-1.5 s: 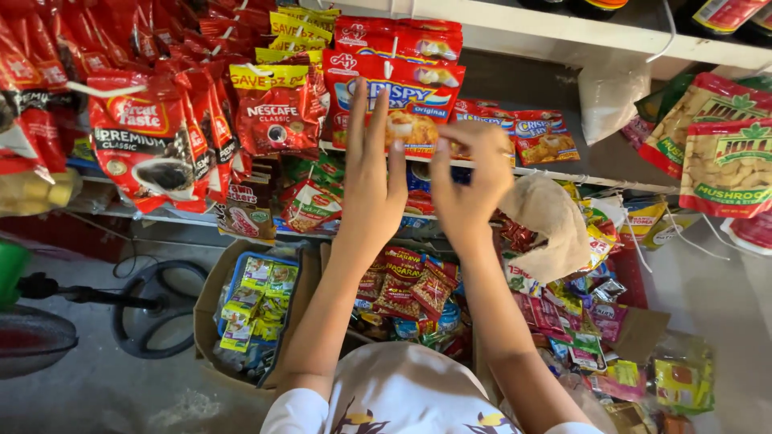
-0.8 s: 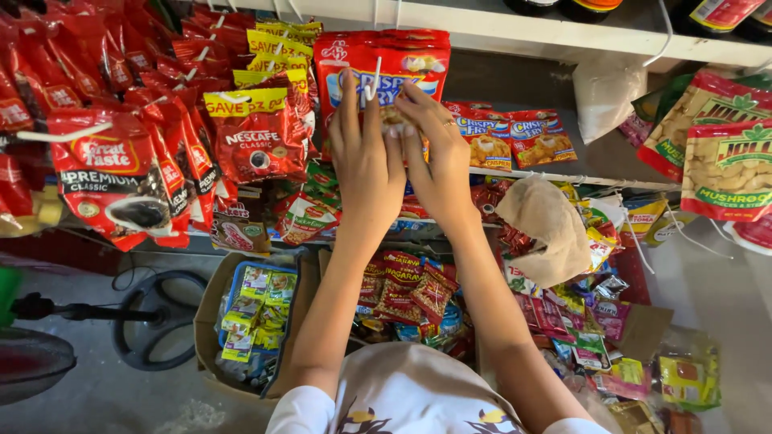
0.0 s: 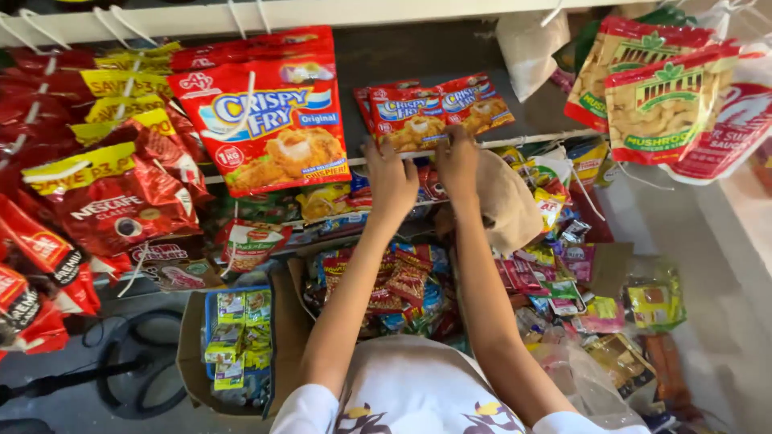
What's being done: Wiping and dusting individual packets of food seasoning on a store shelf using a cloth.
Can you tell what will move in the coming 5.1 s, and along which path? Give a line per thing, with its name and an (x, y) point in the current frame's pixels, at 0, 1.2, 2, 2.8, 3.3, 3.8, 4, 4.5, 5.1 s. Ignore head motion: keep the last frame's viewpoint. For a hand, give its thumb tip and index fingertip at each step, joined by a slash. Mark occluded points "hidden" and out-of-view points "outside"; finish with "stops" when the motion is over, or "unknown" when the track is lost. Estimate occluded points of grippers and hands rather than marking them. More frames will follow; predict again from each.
beige cloth: (507, 203) (517, 180) (478, 190) (423, 205) (469, 188) (392, 211) (418, 198) (429, 205) (486, 199)
red Crispy Fry packet: (408, 119) (405, 204) (390, 230) (387, 248) (371, 234) (368, 246) (379, 244) (410, 214) (423, 233)
left hand: (408, 161)/(383, 138) (373, 201)/(399, 191) (349, 228)/(383, 212) (355, 241)/(389, 228) (333, 235)/(366, 220) (346, 239)/(375, 223) (342, 242)/(378, 224) (441, 245)/(410, 195) (381, 231)/(398, 222)
right hand: (443, 139)/(447, 129) (545, 201)/(548, 196) (477, 198)/(488, 176) (428, 192)/(421, 177) (483, 188)/(484, 182) (404, 234)/(397, 191) (434, 218)/(430, 179) (406, 250)/(429, 197) (478, 203)/(482, 185)

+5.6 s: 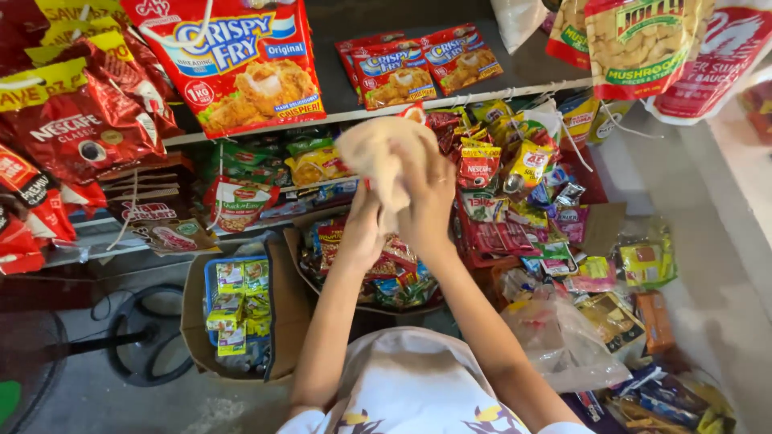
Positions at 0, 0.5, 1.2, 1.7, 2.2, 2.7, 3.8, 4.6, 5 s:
beige cloth: (386, 159) (393, 157) (392, 169) (394, 155) (425, 146) (503, 145) (437, 152) (413, 157) (530, 97)
red Crispy Fry packet: (392, 169) (396, 203) (384, 173) (373, 186) (383, 189) (378, 175) (395, 190) (390, 190) (419, 168)
left hand: (376, 183)/(384, 162) (377, 202)/(388, 182) (361, 195)/(358, 170) (353, 191)/(368, 168) (351, 199)/(365, 176) (337, 193)/(356, 172) (374, 192)/(385, 185) (380, 196)/(392, 174) (375, 169)/(415, 159)
right hand: (390, 182)/(395, 145) (406, 173)/(418, 129) (411, 201)/(424, 160) (404, 173)/(409, 130) (426, 145)/(429, 123) (543, 128)/(524, 121) (439, 164)/(429, 159) (429, 164)/(422, 123) (522, 114)/(553, 106)

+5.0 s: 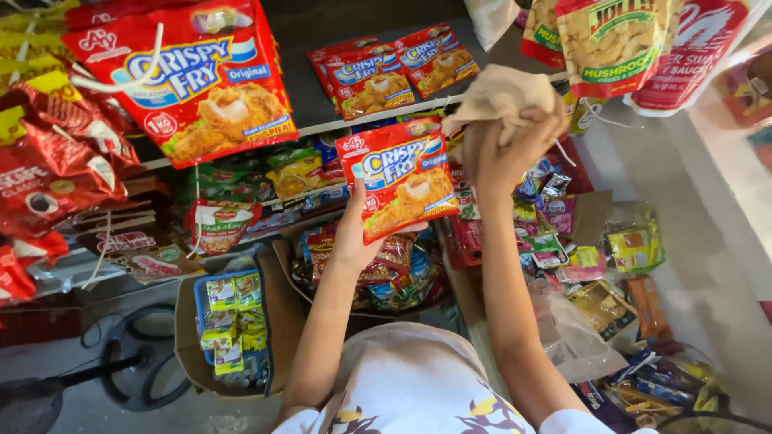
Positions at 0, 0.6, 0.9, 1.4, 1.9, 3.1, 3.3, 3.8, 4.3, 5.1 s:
beige cloth: (504, 102) (474, 167) (474, 167) (474, 167) (474, 167) (474, 167) (474, 167) (474, 167) (474, 167) (472, 156)
red Crispy Fry packet: (398, 178) (348, 178) (218, 181) (154, 169) (180, 164) (175, 98) (179, 92) (189, 94) stops
red Crispy Fry packet: (370, 82) (370, 82) (370, 82) (370, 82) (370, 82) (370, 82) (370, 82) (370, 82) (373, 89) (403, 157)
left hand: (354, 181)/(394, 169) (297, 197)/(309, 179) (186, 259)/(81, 246) (126, 241)/(66, 216) (149, 231)/(87, 198) (238, 130)/(182, 76) (241, 131)/(187, 78) (255, 136)/(188, 95) (380, 112)/(366, 98) (366, 141)/(382, 139)
right hand: (498, 118)/(528, 109) (399, 167)/(397, 156) (316, 148)/(313, 136) (260, 128)/(257, 109) (278, 129)/(275, 112) (230, 133)/(208, 94) (235, 130)/(209, 91) (276, 129)/(253, 96) (417, 93)/(417, 86) (464, 132)/(476, 117)

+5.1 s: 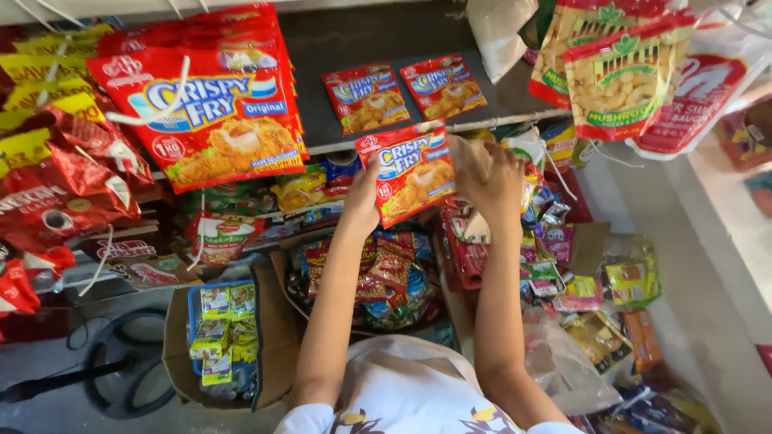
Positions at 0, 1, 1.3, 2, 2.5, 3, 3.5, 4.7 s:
beige cloth: (476, 175) (432, 177) (408, 200) (376, 254) (506, 204) (387, 209) (393, 212) (424, 204)
red Crispy Fry packet: (409, 172) (383, 213) (377, 231) (366, 274) (314, 225) (367, 209) (362, 190) (391, 206)
left hand: (375, 155)/(390, 154) (341, 213)/(380, 197) (386, 242)/(392, 224) (363, 260)/(371, 250) (268, 222)/(298, 208) (326, 209)/(359, 191) (310, 198)/(348, 201) (361, 211)/(372, 203)
right hand: (471, 153)/(483, 139) (442, 173)/(438, 134) (383, 230)/(391, 192) (376, 251)/(391, 227) (505, 201)/(506, 189) (382, 226)/(375, 208) (391, 231)/(371, 206) (442, 175)/(447, 169)

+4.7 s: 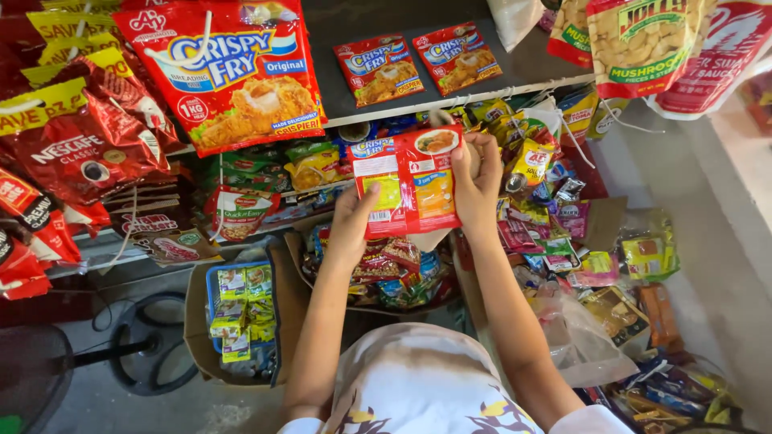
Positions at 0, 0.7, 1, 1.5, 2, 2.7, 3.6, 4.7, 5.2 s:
beige cloth: (440, 181) (402, 159) (410, 157) (403, 153) (405, 147) (404, 161) (470, 183) (401, 154) (523, 114)
red Crispy Fry packet: (408, 182) (385, 193) (387, 188) (374, 193) (380, 195) (387, 197) (418, 171) (366, 166) (429, 170)
left hand: (377, 187)/(387, 180) (376, 190)/(388, 168) (385, 195)/(394, 171) (368, 198)/(385, 172) (378, 201)/(390, 173) (387, 188)/(401, 164) (389, 179)/(368, 149) (366, 178)/(385, 164) (392, 169)/(417, 157)
right hand: (461, 148)/(465, 142) (415, 171)/(410, 118) (403, 177)/(423, 127) (403, 194)/(409, 159) (406, 194)/(409, 159) (411, 169)/(407, 137) (459, 157)/(469, 126) (390, 194)/(388, 152) (511, 138)/(517, 106)

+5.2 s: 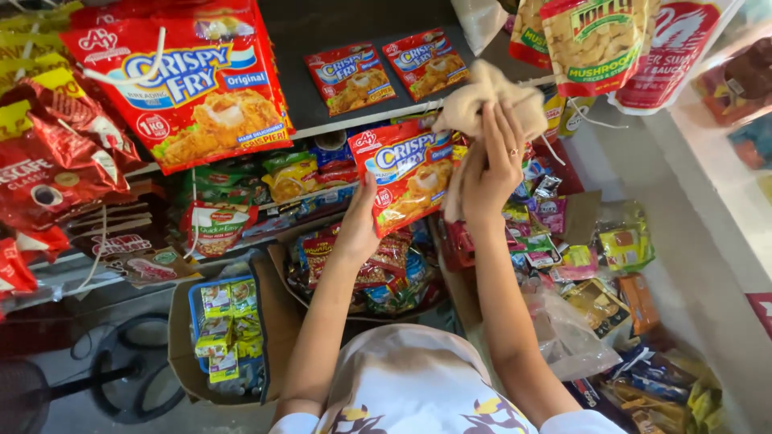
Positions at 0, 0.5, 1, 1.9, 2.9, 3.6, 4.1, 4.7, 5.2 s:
beige cloth: (489, 115) (481, 139) (476, 157) (476, 157) (476, 157) (476, 157) (476, 157) (483, 150) (469, 153)
red Crispy Fry packet: (404, 172) (387, 168) (216, 159) (193, 157) (193, 116) (195, 99) stops
red Crispy Fry packet: (350, 78) (350, 78) (350, 78) (350, 78) (350, 78) (350, 78) (360, 83) (398, 128) (374, 166)
left hand: (367, 173)/(391, 160) (341, 170)/(357, 158) (193, 219)/(136, 193) (162, 206)/(94, 165) (232, 145)/(165, 103) (348, 170)/(347, 156) (371, 108)/(343, 97) (378, 131)/(382, 151) (344, 165)/(363, 156)
right hand: (480, 138)/(483, 106) (444, 133)/(436, 130) (298, 122)/(293, 114) (269, 113)/(261, 113) (229, 147)/(204, 114) (366, 101)/(355, 93) (383, 98)/(401, 62) (448, 127)/(454, 116) (499, 134)/(497, 135)

